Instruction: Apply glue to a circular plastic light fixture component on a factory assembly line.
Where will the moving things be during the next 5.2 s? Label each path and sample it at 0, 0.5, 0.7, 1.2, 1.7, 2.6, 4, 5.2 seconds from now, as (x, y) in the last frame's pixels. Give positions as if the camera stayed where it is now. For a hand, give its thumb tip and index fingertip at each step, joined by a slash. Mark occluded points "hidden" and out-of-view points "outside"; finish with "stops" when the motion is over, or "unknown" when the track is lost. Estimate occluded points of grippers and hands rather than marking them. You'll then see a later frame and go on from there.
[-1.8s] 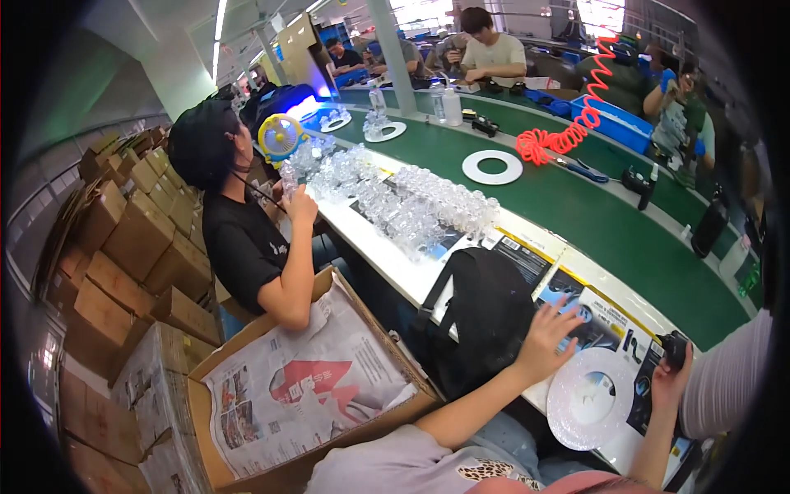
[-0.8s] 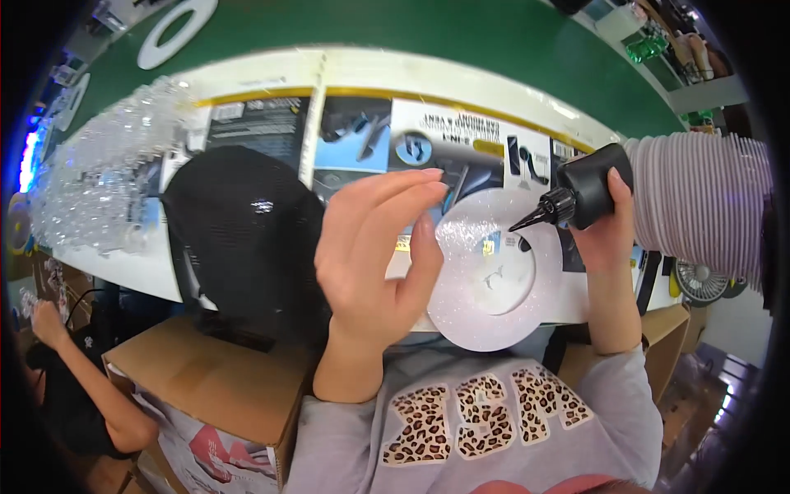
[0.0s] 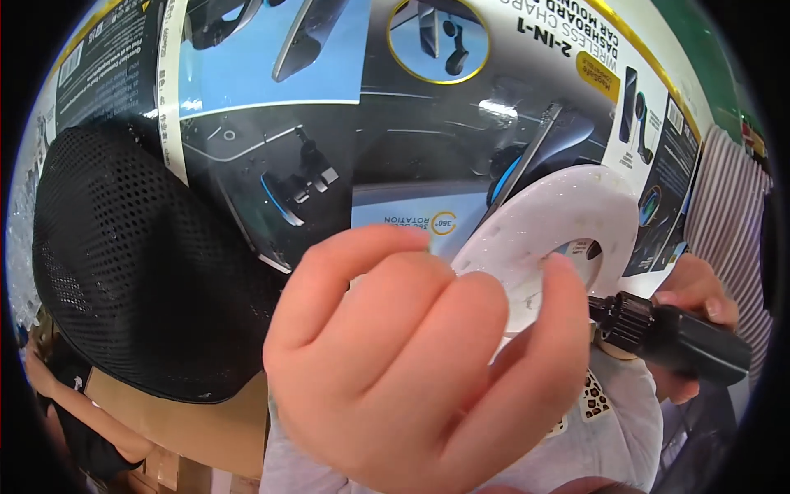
black glue bottle: (681, 340) (669, 344) (662, 342) (662, 336) (660, 336) (642, 362) (650, 317) (632, 256)
left hand: (508, 293)/(553, 237) (466, 307)/(507, 250) (479, 298)/(513, 238) (479, 296)/(516, 235) (486, 295)/(512, 241) (506, 290)/(523, 248) (465, 252)/(513, 195) (467, 110)/(474, 91)
right hand: (669, 397)/(706, 305) (630, 414)/(688, 318) (623, 415)/(681, 313) (621, 413)/(675, 304) (618, 407)/(675, 306) (611, 426)/(660, 334) (634, 377)/(658, 275) (616, 278)/(625, 229)

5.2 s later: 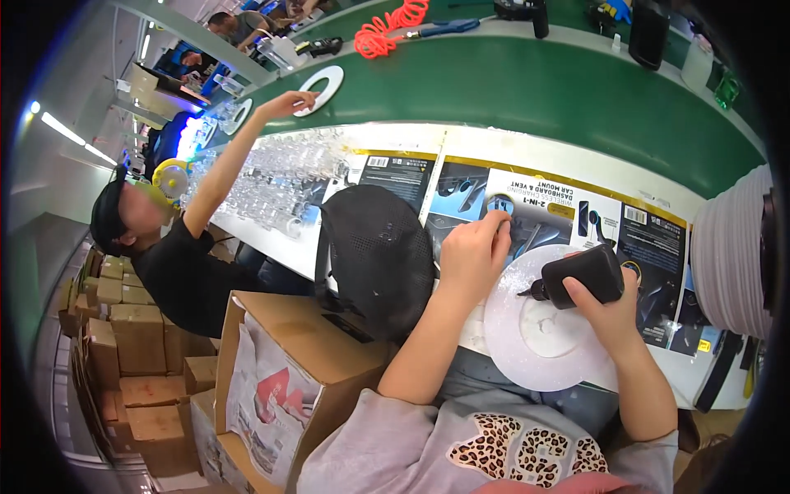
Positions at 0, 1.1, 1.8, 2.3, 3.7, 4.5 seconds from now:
black glue bottle: (578, 277) (591, 256) (641, 275) (510, 274) (517, 260) (507, 273)
left hand: (504, 230)/(505, 223) (472, 203)/(471, 198) (600, 155)/(591, 140) (553, 173)/(545, 159) (535, 176)/(530, 159) (529, 176)/(526, 157)
right hand: (566, 285)/(571, 265) (596, 244)/(590, 248) (607, 267)/(603, 252) (553, 321)/(571, 269) (538, 321)/(564, 261) (526, 337)/(551, 275)

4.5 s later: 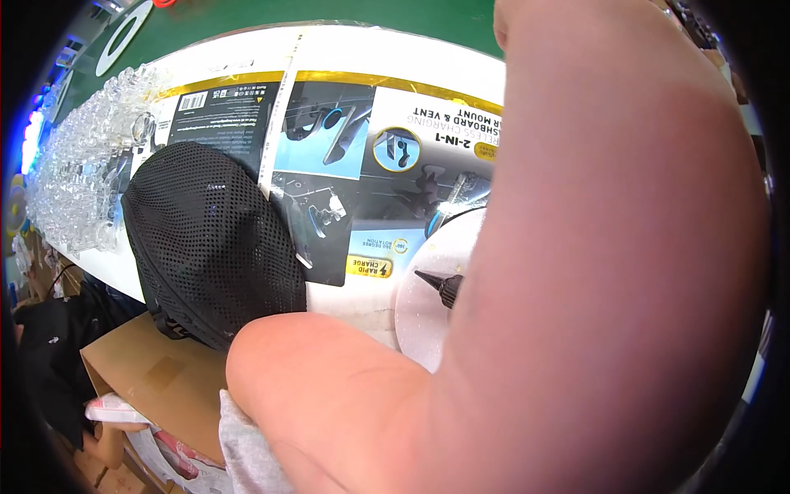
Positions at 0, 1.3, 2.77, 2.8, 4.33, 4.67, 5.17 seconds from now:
black glue bottle: (444, 288) hidden (620, 150) (621, 150) (606, 146) (601, 163) hidden
white plastic ring: (434, 294) hidden (499, 285) (505, 271) outside stops
left hand: (490, 110)/(494, 75) (552, 140)/(578, 84) (462, 369)/(493, 339) (466, 359)/(498, 327) unknown
right hand: (495, 388)/(534, 299) (582, 249)/(589, 203) (642, 159)/(614, 147) (643, 159)/(615, 147) (628, 144)/(606, 138) (624, 141)/(598, 133) (638, 156)/(610, 119)

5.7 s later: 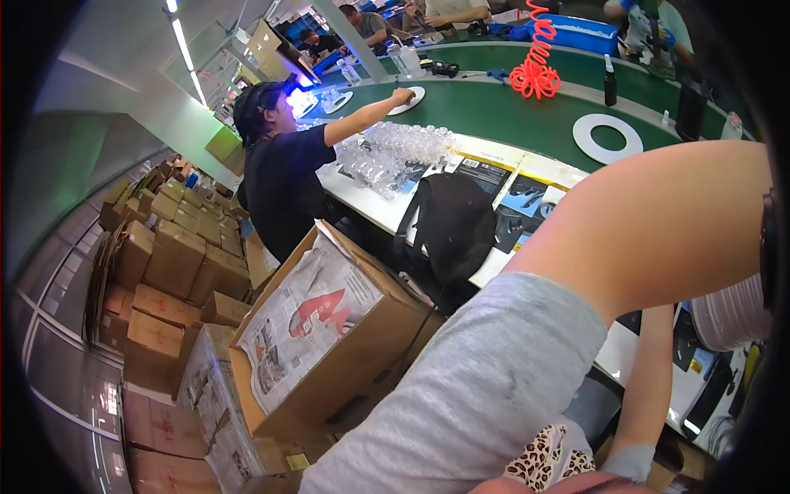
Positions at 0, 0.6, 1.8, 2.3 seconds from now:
small stack of white plastic rings: hidden hidden (580, 183) (561, 246)
left hand: (734, 218)/(735, 151) (729, 218)/(733, 149) (580, 276)/(592, 208) (561, 309)/(572, 267)
right hand: (641, 230)/(656, 208) (674, 219)/(664, 203) (674, 223)/(657, 219) (677, 231)/(660, 228)

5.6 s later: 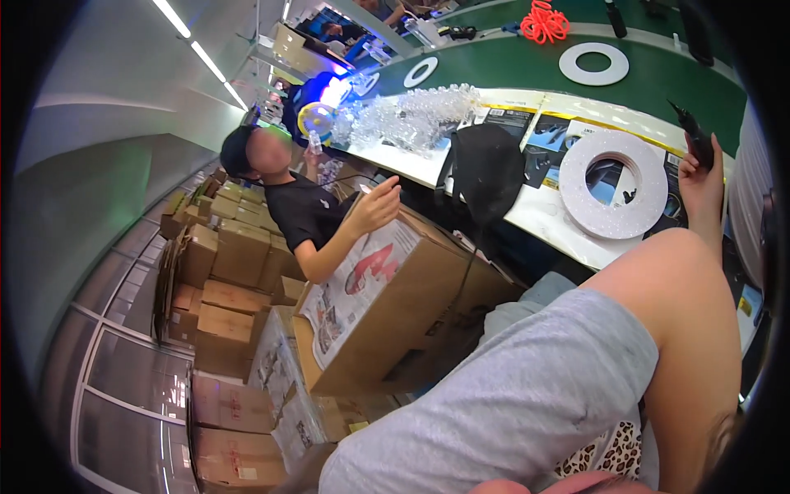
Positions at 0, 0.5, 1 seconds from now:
right hand: (708, 137)/(692, 132) (711, 140)/(697, 136) (718, 149)/(706, 143)

